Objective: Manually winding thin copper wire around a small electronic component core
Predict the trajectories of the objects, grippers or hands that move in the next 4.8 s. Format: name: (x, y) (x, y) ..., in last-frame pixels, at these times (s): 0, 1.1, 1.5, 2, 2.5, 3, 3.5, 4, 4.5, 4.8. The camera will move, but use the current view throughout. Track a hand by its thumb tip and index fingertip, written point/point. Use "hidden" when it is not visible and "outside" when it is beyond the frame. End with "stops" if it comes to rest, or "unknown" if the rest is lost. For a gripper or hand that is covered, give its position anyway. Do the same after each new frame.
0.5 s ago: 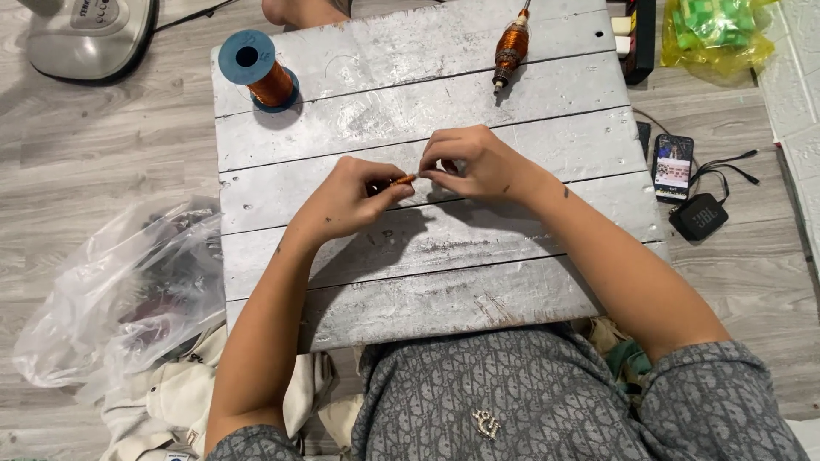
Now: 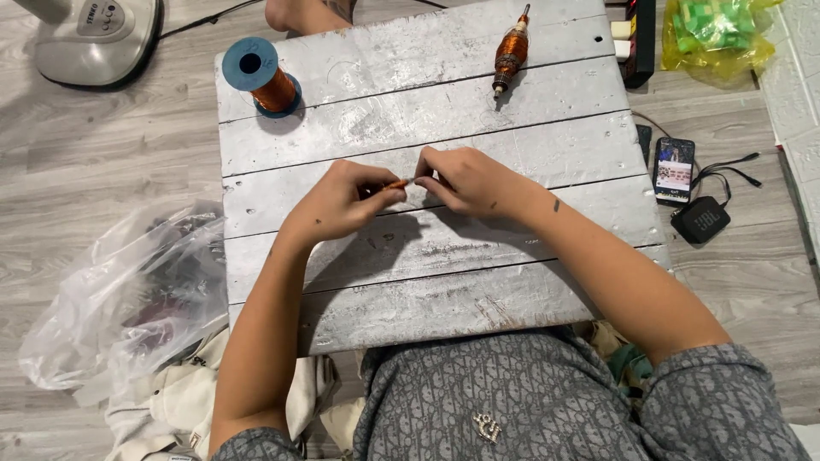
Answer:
small copper-wound core: (396, 186) (401, 178) (400, 185) (414, 202) (405, 176) (404, 185) (394, 157) (423, 201) (412, 179) (410, 190)
left hand: (397, 193)/(404, 196) (402, 187)/(404, 186) (402, 194)/(404, 193) (411, 208)/(415, 210) (399, 190)/(403, 187) (399, 186)/(400, 194) (379, 160)/(385, 183) (410, 201)/(411, 215) (405, 180)/(409, 194) (404, 191)/(404, 200)
right hand: (421, 182)/(429, 180) (428, 186)/(433, 182) (426, 182)/(431, 179) (425, 173)/(436, 175) (430, 180)/(428, 184) (424, 180)/(433, 181) (420, 165)/(419, 160) (430, 166)/(433, 167) (430, 169)/(430, 171) (423, 178)/(424, 180)

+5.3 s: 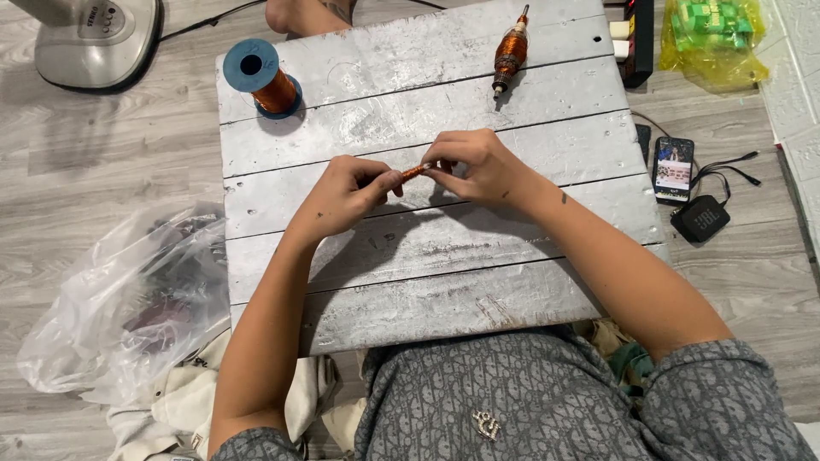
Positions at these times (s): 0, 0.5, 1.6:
small copper-wound core: (410, 173) (401, 159) (403, 182)
left hand: (396, 172)/(398, 199) (387, 158)/(389, 186) (401, 177)/(395, 198)

